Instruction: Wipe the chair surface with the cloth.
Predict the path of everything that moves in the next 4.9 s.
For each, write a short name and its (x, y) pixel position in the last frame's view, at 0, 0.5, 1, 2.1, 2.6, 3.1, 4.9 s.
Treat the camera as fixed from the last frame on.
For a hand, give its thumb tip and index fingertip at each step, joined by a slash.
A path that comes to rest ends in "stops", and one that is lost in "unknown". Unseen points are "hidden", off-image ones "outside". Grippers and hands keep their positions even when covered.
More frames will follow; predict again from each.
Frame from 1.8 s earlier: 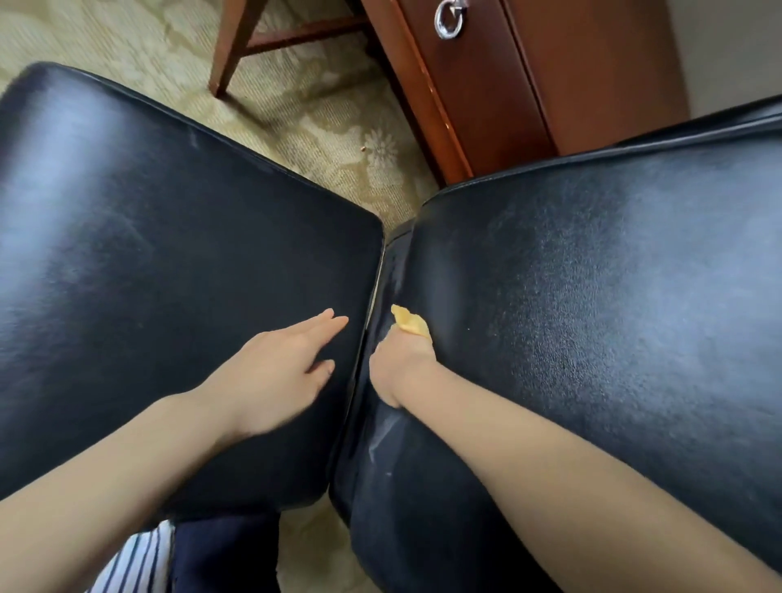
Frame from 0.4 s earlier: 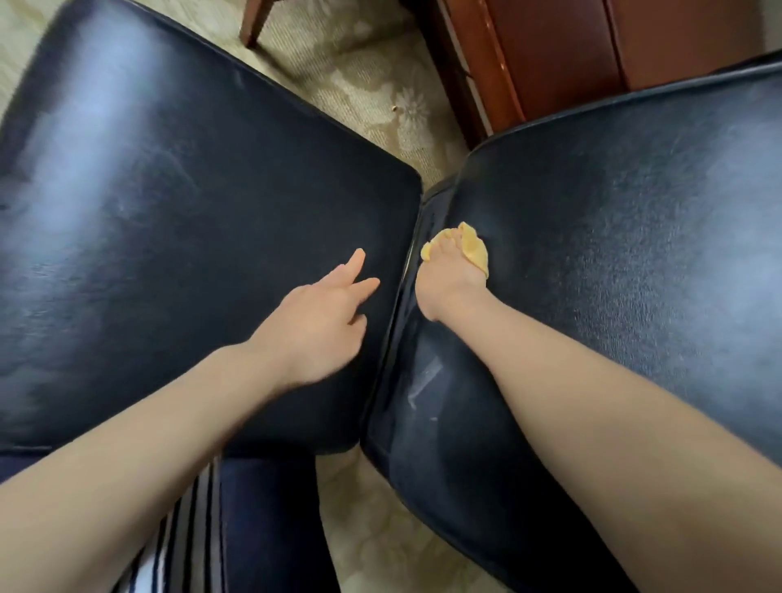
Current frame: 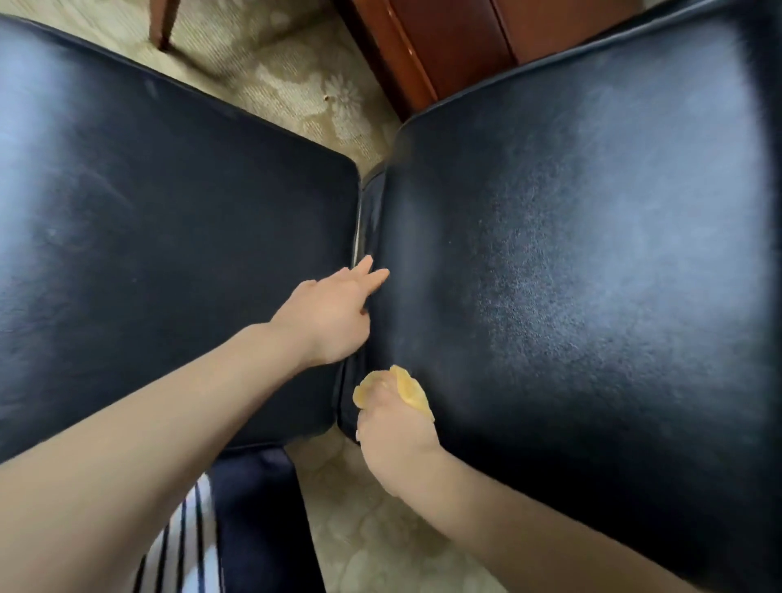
yellow cleaning cloth: (396, 393) (643, 267) (437, 213) (483, 393) (379, 320) (369, 420) (402, 154)
left hand: (358, 303)/(390, 256) (372, 307)/(410, 250) (295, 312)/(346, 267) (348, 302)/(419, 275) (277, 276)/(347, 246) (299, 364)/(361, 321) (285, 217)/(321, 175)
right hand: (387, 430)/(383, 429) (586, 279)/(572, 242) (408, 225)/(413, 183) (450, 399)/(433, 370) (362, 330)/(352, 314) (344, 465)/(343, 444) (365, 195)/(370, 161)

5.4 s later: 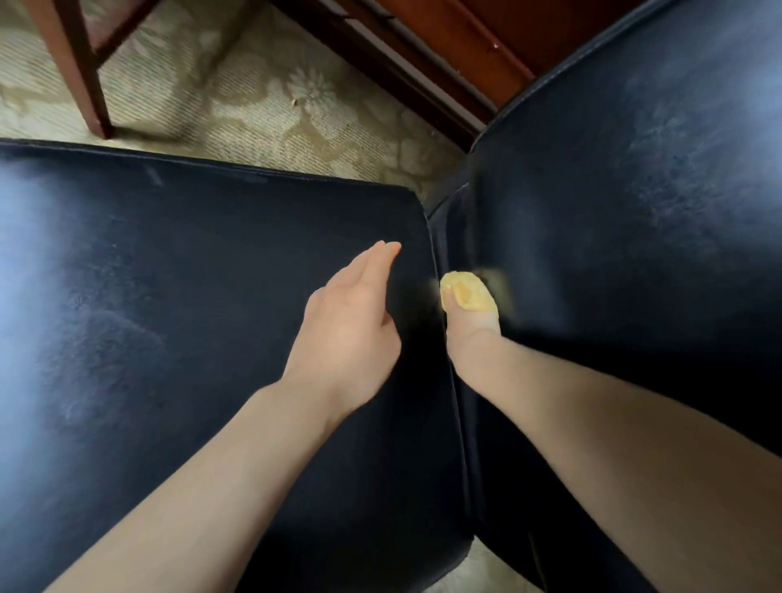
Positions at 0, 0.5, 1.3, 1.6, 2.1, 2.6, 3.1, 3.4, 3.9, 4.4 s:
yellow cleaning cloth: (487, 265) (534, 424) hidden hidden hidden hidden hidden hidden hidden hidden
black leather swivel chair: (470, 342) (470, 342) outside hidden hidden hidden hidden hidden hidden hidden
left hand: (367, 311)/(395, 235) (486, 410)/(544, 307) unknown

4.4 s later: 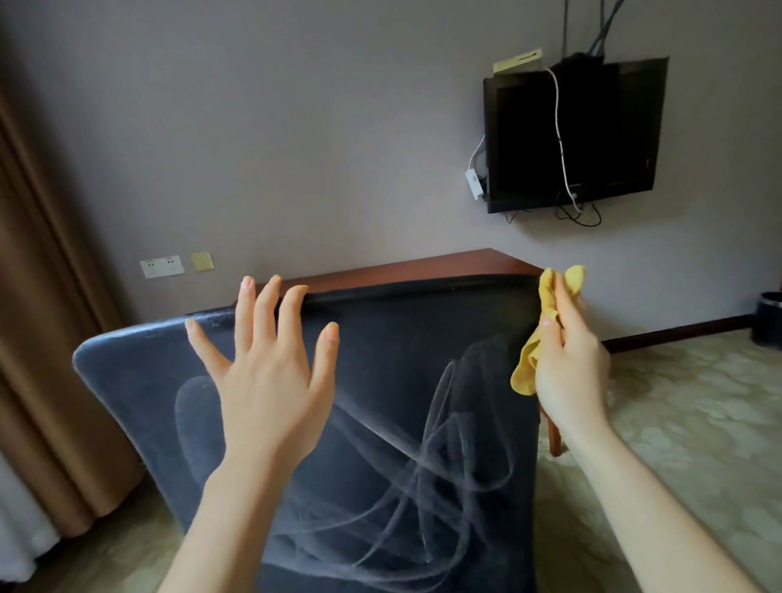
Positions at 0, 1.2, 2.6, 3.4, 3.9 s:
yellow cleaning cloth: (546, 325) outside outside outside (506, 440)
black leather swivel chair: (354, 452) (341, 483) stops
left hand: (328, 324)/(301, 287) outside outside outside (320, 429)/(304, 358)
right hand: (548, 312)/(561, 270) outside outside/(390, 588) outside (502, 418)/(522, 397)

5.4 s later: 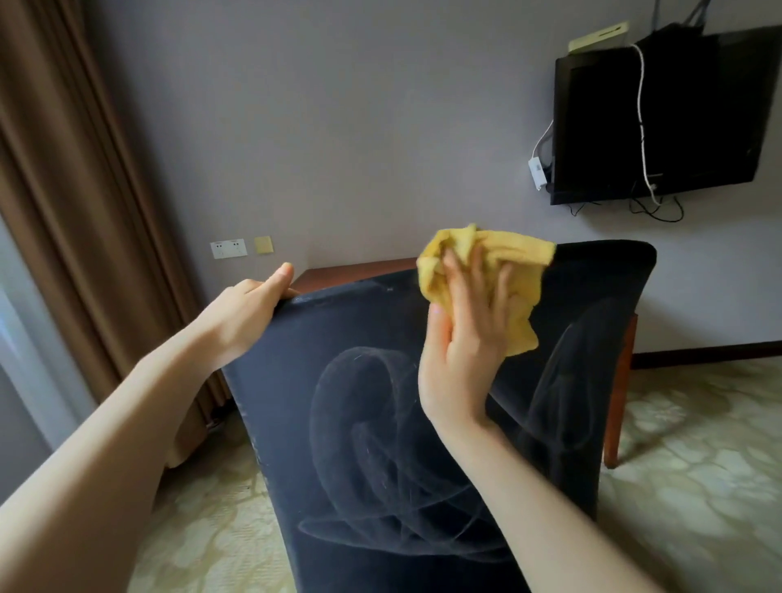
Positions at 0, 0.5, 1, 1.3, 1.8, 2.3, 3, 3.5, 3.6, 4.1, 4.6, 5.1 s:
yellow cleaning cloth: (484, 281) (382, 292) (555, 260) (488, 284) (325, 300) (414, 390) (422, 286) (386, 299) (374, 304) (433, 398) (437, 276) (437, 380)
black leather swivel chair: (440, 434) (438, 439) (435, 444) (433, 442) (406, 445) (410, 451) (387, 454) (399, 448) (397, 444) (414, 443) (406, 440) (411, 435)
right hand: (436, 290)/(444, 249) (344, 315)/(319, 284) (527, 250)/(525, 231) (426, 265)/(417, 235) (282, 334)/(230, 319) (424, 405)/(358, 423) (381, 305)/(362, 283) (343, 316)/(316, 295) (335, 328)/(303, 309) (420, 409)/(382, 414) (404, 295)/(372, 285) (419, 393)/(382, 391)

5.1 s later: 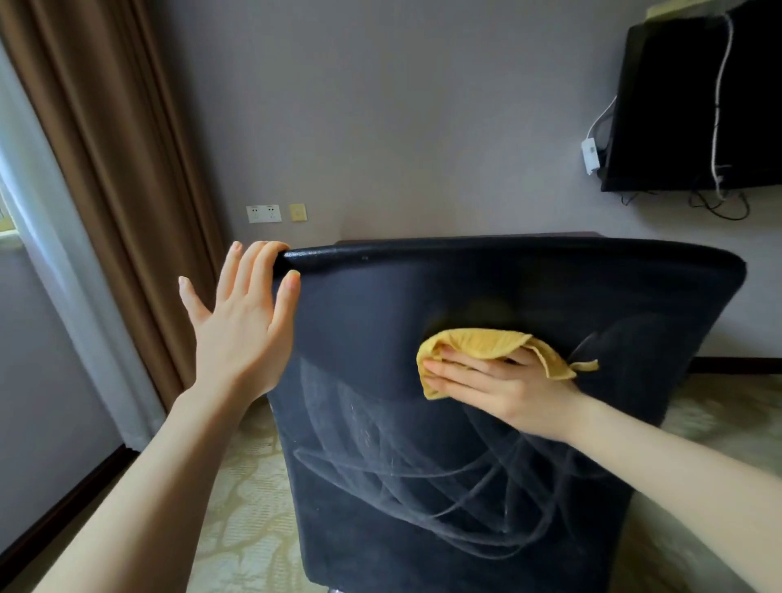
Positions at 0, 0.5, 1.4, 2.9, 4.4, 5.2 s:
yellow cleaning cloth: (491, 358) (616, 286) (568, 400) (648, 337) (661, 311) (547, 396)
black leather swivel chair: (470, 410) (475, 415) (459, 418) (442, 418) (456, 415) (464, 417)
left hand: (285, 271)/(285, 243) (386, 294)/(361, 227) (385, 294)/(360, 236) (450, 300)/(442, 236) (444, 299)/(447, 238) (456, 298)/(455, 232)
right hand: (470, 369)/(432, 364) (560, 298)/(535, 288) (532, 413)/(507, 412) (578, 347)/(556, 343) (596, 320)/(571, 317) (511, 397)/(490, 393)

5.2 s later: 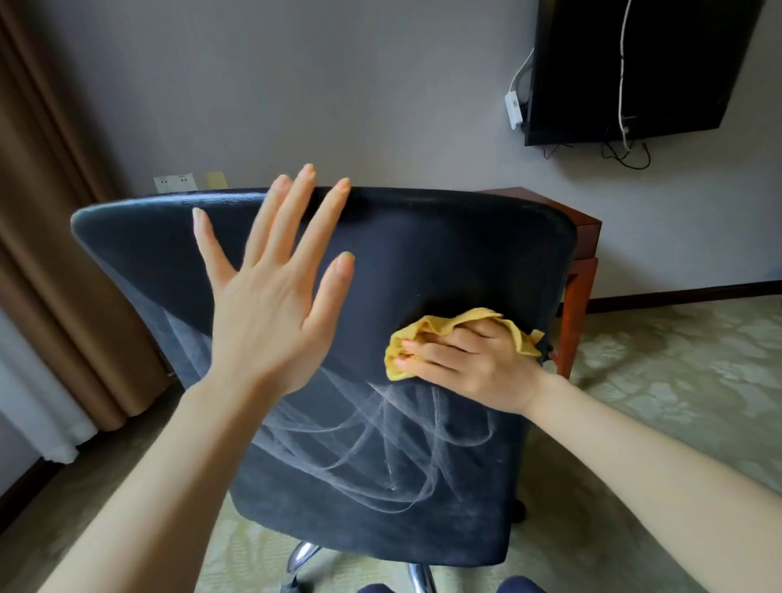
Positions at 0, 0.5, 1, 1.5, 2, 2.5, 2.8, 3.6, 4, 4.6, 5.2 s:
yellow cleaning cloth: (458, 342) (477, 235) (366, 302) (438, 280) (244, 277) (329, 384) (400, 334) (280, 391) (383, 371) (277, 298) (415, 379)
black leather swivel chair: (360, 373) (361, 367) (377, 364) (382, 373) (372, 363) (355, 363) (355, 376) (346, 372) (373, 376) (363, 368) (367, 369)
left hand: (338, 247)/(334, 174) (182, 259)/(149, 196) (163, 233)/(163, 198) (232, 241)/(237, 182) (99, 362)/(91, 300) (183, 308)/(156, 239) (144, 273)/(187, 233) (153, 264)/(190, 242) (146, 276)/(185, 241) (151, 301)/(174, 229) (310, 296)/(265, 215)
right hand: (424, 348)/(405, 347) (428, 251)/(408, 249) (326, 312)/(317, 321) (399, 288)/(376, 289) (182, 291)/(157, 302) (300, 405)/(273, 414) (376, 341)/(346, 352) (254, 411)/(230, 420) (373, 374)/(338, 389) (245, 320)/(198, 319) (408, 384)/(374, 393)

